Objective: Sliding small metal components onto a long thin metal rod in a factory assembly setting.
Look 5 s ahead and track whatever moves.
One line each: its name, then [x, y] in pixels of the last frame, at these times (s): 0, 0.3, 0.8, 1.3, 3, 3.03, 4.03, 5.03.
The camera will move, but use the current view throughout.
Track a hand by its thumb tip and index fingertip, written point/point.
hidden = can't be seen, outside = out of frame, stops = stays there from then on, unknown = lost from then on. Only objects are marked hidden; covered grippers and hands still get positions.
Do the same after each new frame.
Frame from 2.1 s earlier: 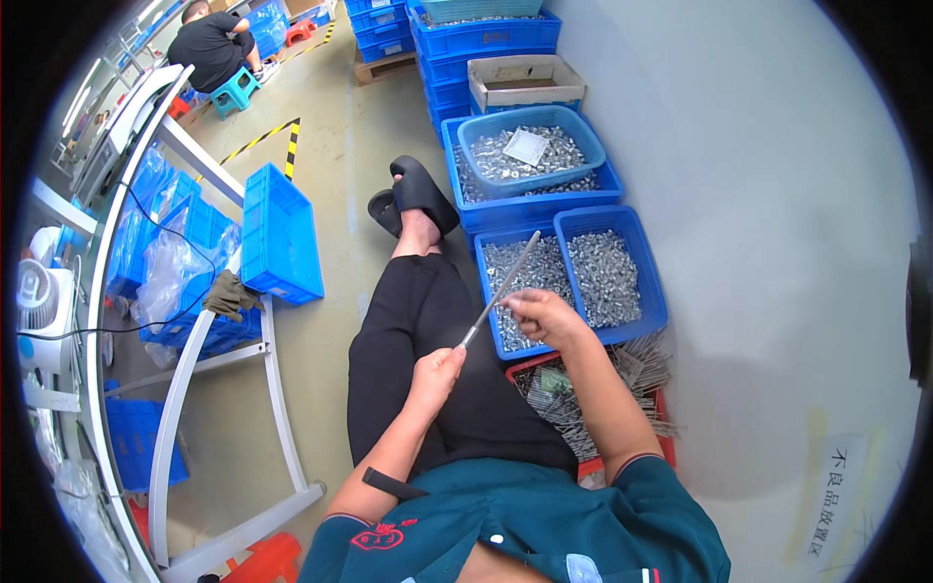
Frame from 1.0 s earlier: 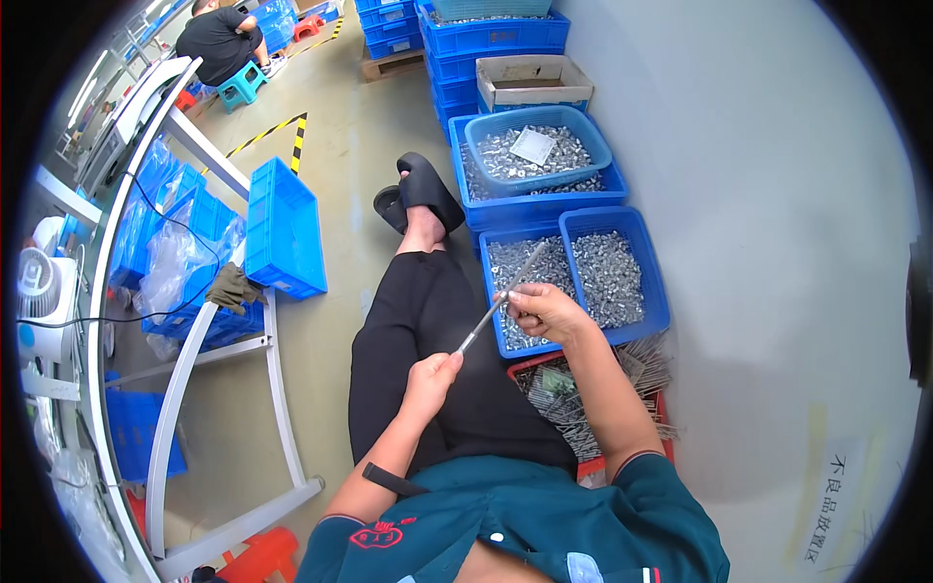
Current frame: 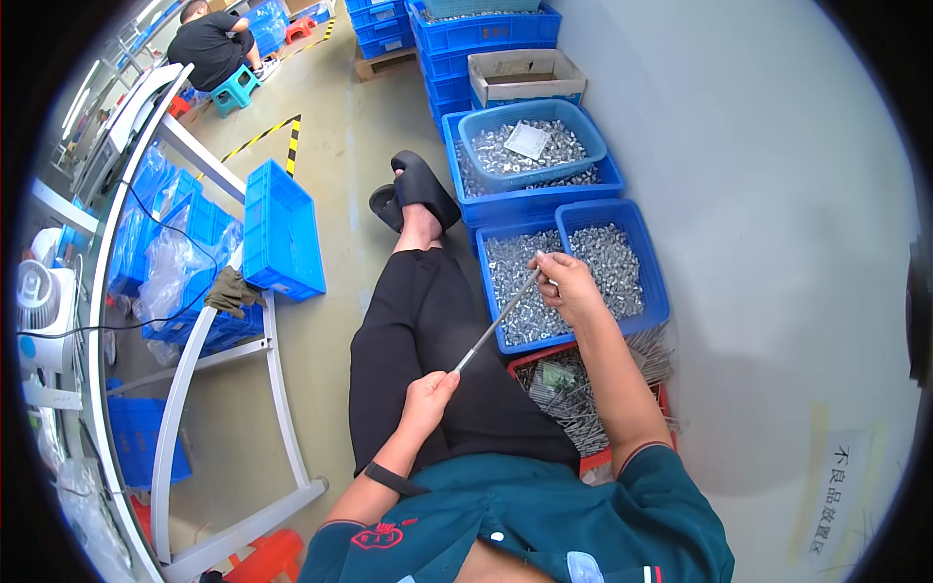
long thin metal rod: [496, 322] [500, 315] [502, 287] [485, 325] [499, 293] [500, 291] [490, 328] [490, 330]
handful of small metal components: [550, 283] [549, 278] [537, 310] [548, 294] [532, 321] [534, 317] [553, 291] [549, 299]
left hand: [454, 374]/[444, 397] [463, 364]/[456, 391] [466, 336]/[460, 363] [448, 373]/[442, 397] [462, 346]/[456, 373] [462, 346]/[455, 373] [448, 377]/[436, 400] [449, 377]/[436, 400]
right hand: [540, 256]/[535, 267] [540, 251]/[533, 263] [532, 287]/[517, 293] [542, 270]/[530, 270] [520, 292]/[508, 299] [525, 290]/[512, 297] [548, 264]/[529, 269] [539, 271]/[528, 275]

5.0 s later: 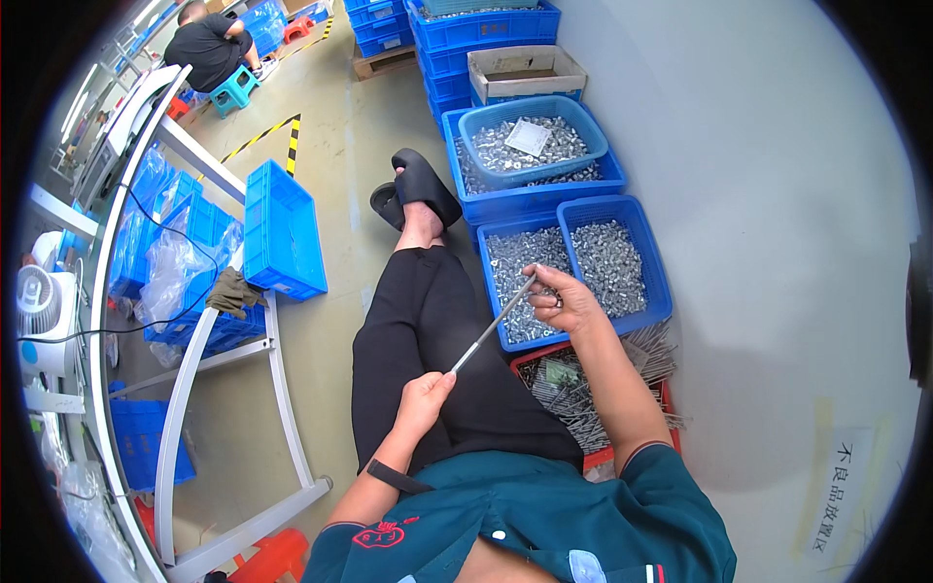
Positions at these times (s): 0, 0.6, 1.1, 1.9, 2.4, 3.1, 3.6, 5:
long thin metal rod: [491, 328] [490, 296] [484, 325] [492, 302] [495, 319] [496, 314] [496, 291] [505, 279]
handful of small metal components: [551, 296] [541, 296] [555, 286] [524, 319] [556, 279] [555, 285] [541, 304] [570, 290]
left hand: [451, 375]/[438, 398] [452, 350]/[444, 375] [445, 374]/[434, 397] [454, 353]/[442, 378] [449, 371]/[436, 393] [455, 368]/[444, 391] [459, 344]/[454, 369] [459, 336]/[452, 364]
right hand: [541, 268]/[529, 272] [534, 274]/[518, 279] [551, 257]/[534, 262] [505, 296]/[497, 295] [554, 256]/[544, 262] [542, 255]/[530, 255] [534, 287]/[523, 289] [541, 257]/[527, 257]

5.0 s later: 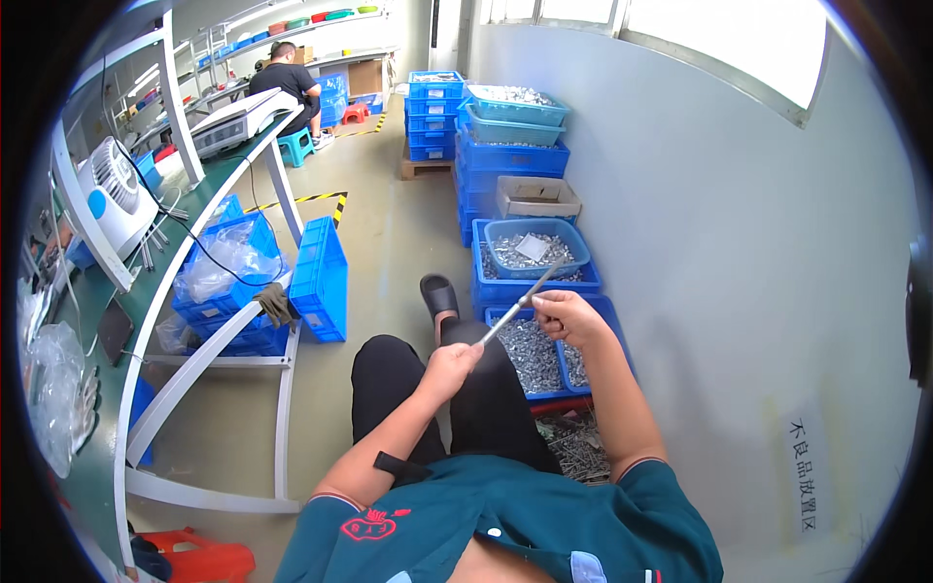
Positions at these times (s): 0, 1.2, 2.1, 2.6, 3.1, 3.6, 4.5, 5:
long thin metal rod: [515, 309] [514, 331] [501, 340] [504, 342] [512, 332] [503, 327] [504, 340] [506, 326]
handful of small metal components: [555, 321] [567, 314] [556, 337] [555, 327] [553, 312] [545, 334] [553, 317] [529, 334]
left hand: [478, 345]/[468, 371] [471, 370]/[457, 391] [462, 368]/[448, 384] [458, 375]/[444, 390] [473, 365]/[462, 384] [468, 358]/[458, 376] [462, 374]/[450, 391] [468, 362]/[457, 381]
right hand: [539, 295]/[530, 299] [562, 285]/[550, 290] [557, 323]/[548, 323] [553, 305]/[543, 310] [556, 292]/[547, 298] [542, 319]/[529, 319] [547, 299]/[540, 307] [523, 310]/[513, 320]

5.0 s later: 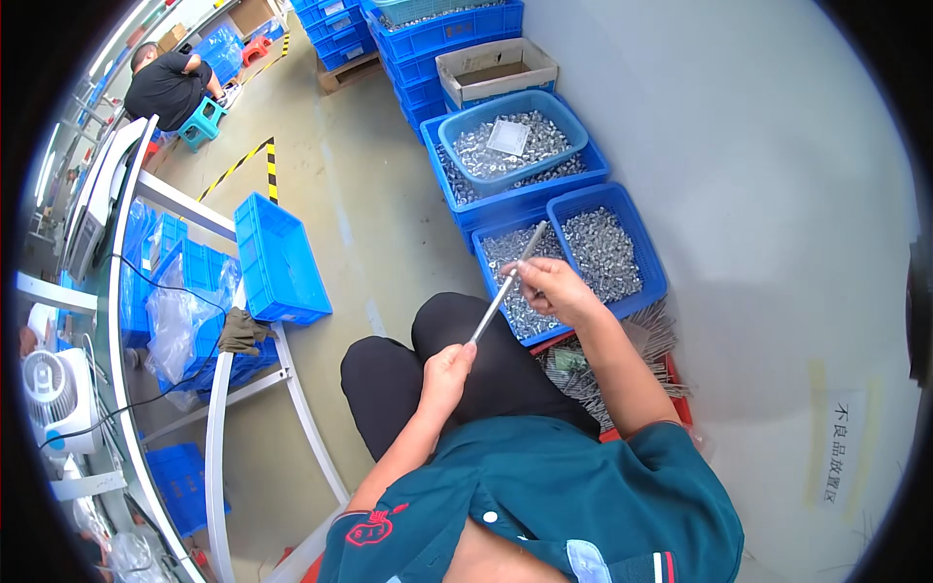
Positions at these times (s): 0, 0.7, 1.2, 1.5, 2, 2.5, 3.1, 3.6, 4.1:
long thin metal rod: [504, 289] [499, 303] [504, 311] [503, 311] [496, 294] [500, 301] [504, 301] [501, 294] [508, 300]
handful of small metal components: [538, 296] [553, 272] [560, 269] [561, 263] [542, 281] [557, 262] [554, 261] [542, 291] [561, 250]
right hand: [522, 266]/[512, 278] [553, 246]/[544, 258] [550, 235]/[543, 252] [540, 241]/[541, 257] [537, 262]/[521, 265] [557, 242]/[548, 250] [542, 236]/[534, 249] [535, 277]/[526, 277] [567, 225]/[557, 239]

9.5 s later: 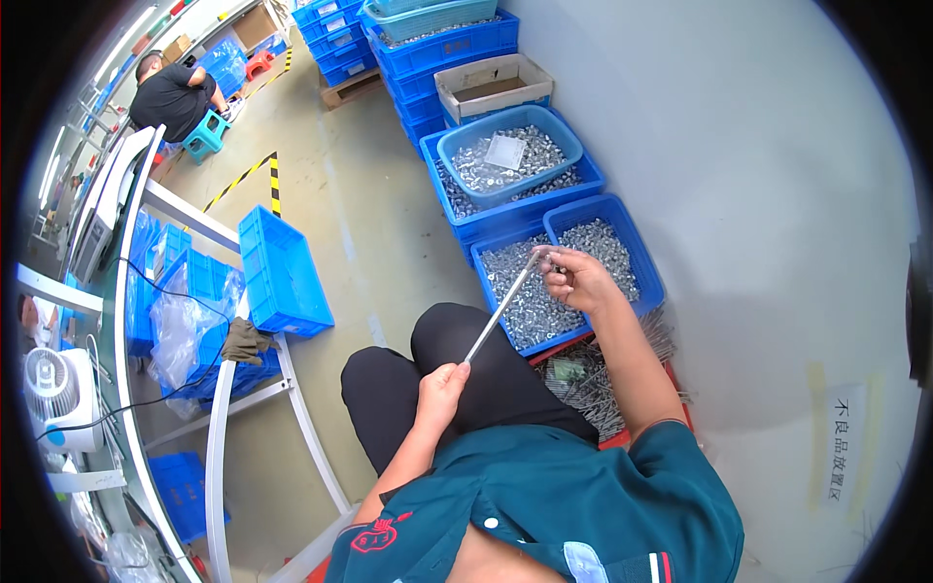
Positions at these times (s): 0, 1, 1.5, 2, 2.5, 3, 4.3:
right hand: [553, 255]/[540, 253] [550, 267]/[538, 269] [548, 250]/[543, 258] [530, 258]/[529, 268] [554, 255]/[545, 259] [542, 249]/[547, 254] [536, 257]/[544, 264]

